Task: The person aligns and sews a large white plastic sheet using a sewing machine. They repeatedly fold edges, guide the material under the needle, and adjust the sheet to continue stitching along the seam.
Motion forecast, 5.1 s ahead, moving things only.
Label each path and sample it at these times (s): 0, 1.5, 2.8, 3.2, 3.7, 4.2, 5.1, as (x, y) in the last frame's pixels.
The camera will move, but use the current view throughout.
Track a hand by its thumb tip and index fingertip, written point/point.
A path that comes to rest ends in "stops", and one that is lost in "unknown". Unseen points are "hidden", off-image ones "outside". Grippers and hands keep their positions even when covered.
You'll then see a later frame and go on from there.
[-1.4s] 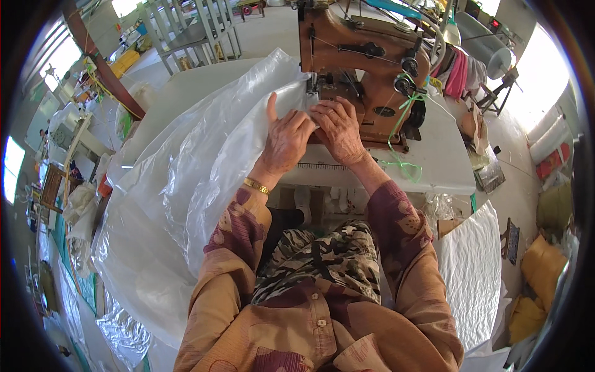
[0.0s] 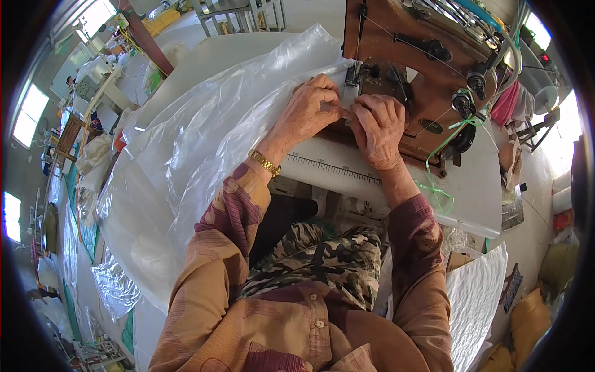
large translucent white plastic sheet: (209, 153) (214, 141) (208, 136) (211, 129) (219, 131) (211, 132) (199, 153)
left hand: (343, 115)/(335, 108) (323, 117)/(332, 106) (333, 99)/(341, 89) (328, 94)/(337, 83) (341, 90)/(349, 83) (332, 89)/(341, 79) (265, 106)/(259, 102)
right hand: (355, 115)/(354, 105) (352, 123)/(352, 110) (352, 112)/(362, 95) (344, 114)/(360, 92) (352, 117)/(369, 95) (346, 114)/(362, 93) (343, 100)/(354, 72)

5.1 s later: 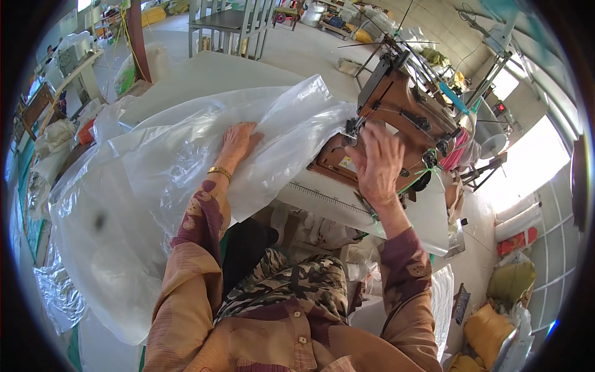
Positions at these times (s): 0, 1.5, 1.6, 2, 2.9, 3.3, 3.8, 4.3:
large translucent white plastic sheet: (186, 167) (200, 149) (194, 148) (237, 177) (237, 183) (230, 195) (236, 200) (234, 211)
left hand: (260, 135)/(253, 130) (254, 130)/(243, 129) (247, 128)/(236, 127) (210, 165)/(208, 169) (278, 238)/(279, 214) (275, 254)/(271, 252) (279, 267)/(277, 264) (283, 274)/(283, 270)
right hand: (350, 146)/(364, 128) (384, 73)/(389, 67) (384, 82)/(391, 74) (293, 217)/(288, 217) (262, 270)/(247, 265) (264, 266)/(256, 271) (265, 278)/(266, 279) (258, 291)/(265, 291)

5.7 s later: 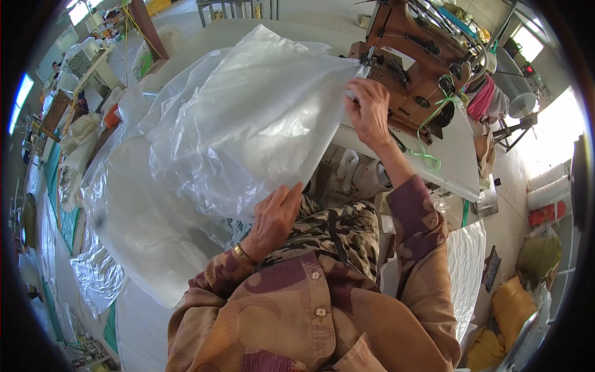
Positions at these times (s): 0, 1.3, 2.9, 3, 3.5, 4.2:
large translucent white plastic sheet: (242, 144) (257, 123) (259, 100) (252, 106) (270, 125) (263, 138)
left hand: (298, 199)/(301, 184) (322, 198)/(329, 190) (353, 105)/(356, 87) (311, 101)/(312, 80) (270, 91)/(263, 79) (272, 92)/(264, 79)
right hand: (347, 96)/(352, 85) outside (364, 123)/(369, 127) (366, 124)/(370, 127) (360, 128)/(360, 130) (293, 161)/(294, 168)

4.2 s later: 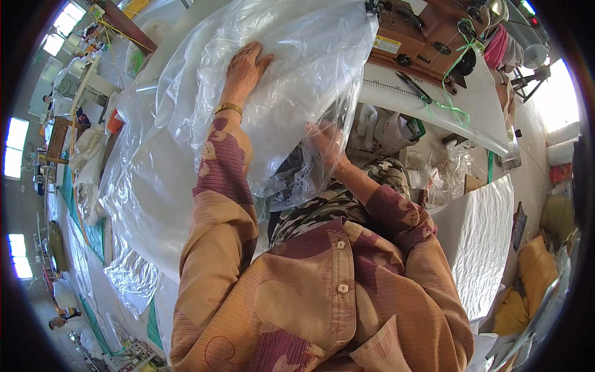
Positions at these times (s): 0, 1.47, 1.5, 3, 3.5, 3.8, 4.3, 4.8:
large translucent white plastic sheet: (270, 107) (267, 118) (266, 121) (257, 154) (267, 132) (273, 95) (289, 65) (276, 57)
left hand: (271, 56)/(258, 45) (341, 168)/(339, 162) (343, 168)/(342, 163) (335, 180)/(337, 170) (341, 184)/(345, 162) (348, 172)/(354, 160) (353, 101)/(358, 93) (363, 55)/(362, 52)
right hand: (308, 125)/(310, 133) (338, 185)/(335, 183) (338, 187)/(337, 184) (358, 146)/(352, 153) (358, 48)/(350, 59) (359, 47)/(357, 58) (365, 47)/(364, 63) (371, 43)/(361, 51)

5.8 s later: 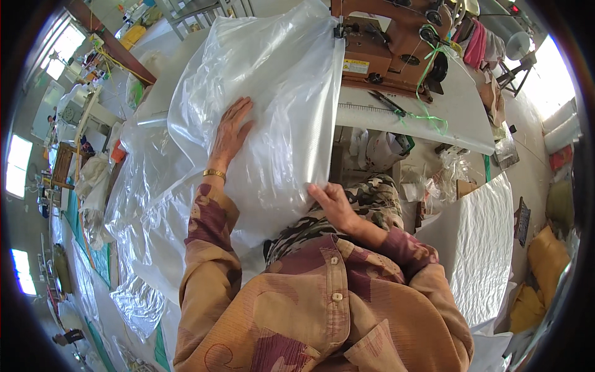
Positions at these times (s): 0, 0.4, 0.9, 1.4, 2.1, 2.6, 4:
large translucent white plastic sheet: (260, 121) (250, 119) (254, 127) (250, 132) (255, 132) (258, 109) (244, 92)
left hand: (251, 118)/(251, 104) (318, 159)/(303, 124) (319, 171)/(317, 169) (318, 175)/(317, 172) (329, 181)/(330, 161) (331, 145)/(334, 133) (332, 59)/(335, 49)
right hand: (310, 184)/(305, 196) (308, 189)/(301, 201) (309, 196)/(311, 197) (309, 203)/(316, 204) (331, 76)/(335, 89) (337, 73)/(342, 87) (364, 107)/(369, 96)

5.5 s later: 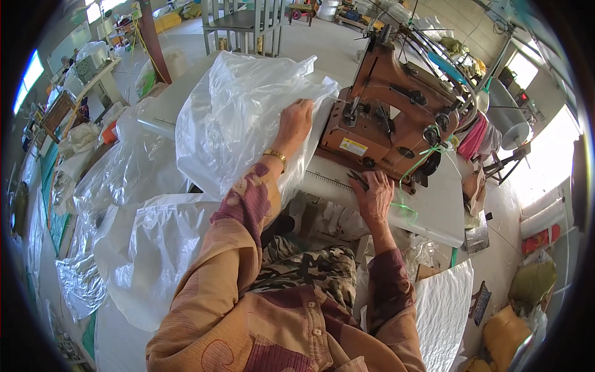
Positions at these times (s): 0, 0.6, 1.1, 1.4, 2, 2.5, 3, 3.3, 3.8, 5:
large translucent white plastic sheet: (237, 130) (235, 133) (231, 135) (232, 135) (231, 138) (226, 161) (227, 198) (216, 201) (190, 217) (121, 229)
black thread snips: (359, 179) (335, 161) (317, 123) (308, 104) (349, 178) hidden hidden hidden hidden hidden
left hand: (309, 106)/(311, 105) (304, 114)/(305, 111) (306, 115)/(306, 112) (309, 115)/(310, 112) (309, 118)/(309, 115) (280, 170)/(282, 151) (211, 301)/(182, 288) (179, 287)/(177, 285) (149, 279)/(154, 271) unknown
right hand: (353, 182)/(364, 177) (361, 165)/(363, 164) (334, 113)/(346, 110) (334, 111)/(340, 109) (361, 179)/(367, 165) (296, 173)/(295, 151) (293, 168)/(294, 146) (292, 170)/(293, 147) (292, 170)/(284, 146) (222, 213)/(201, 214)

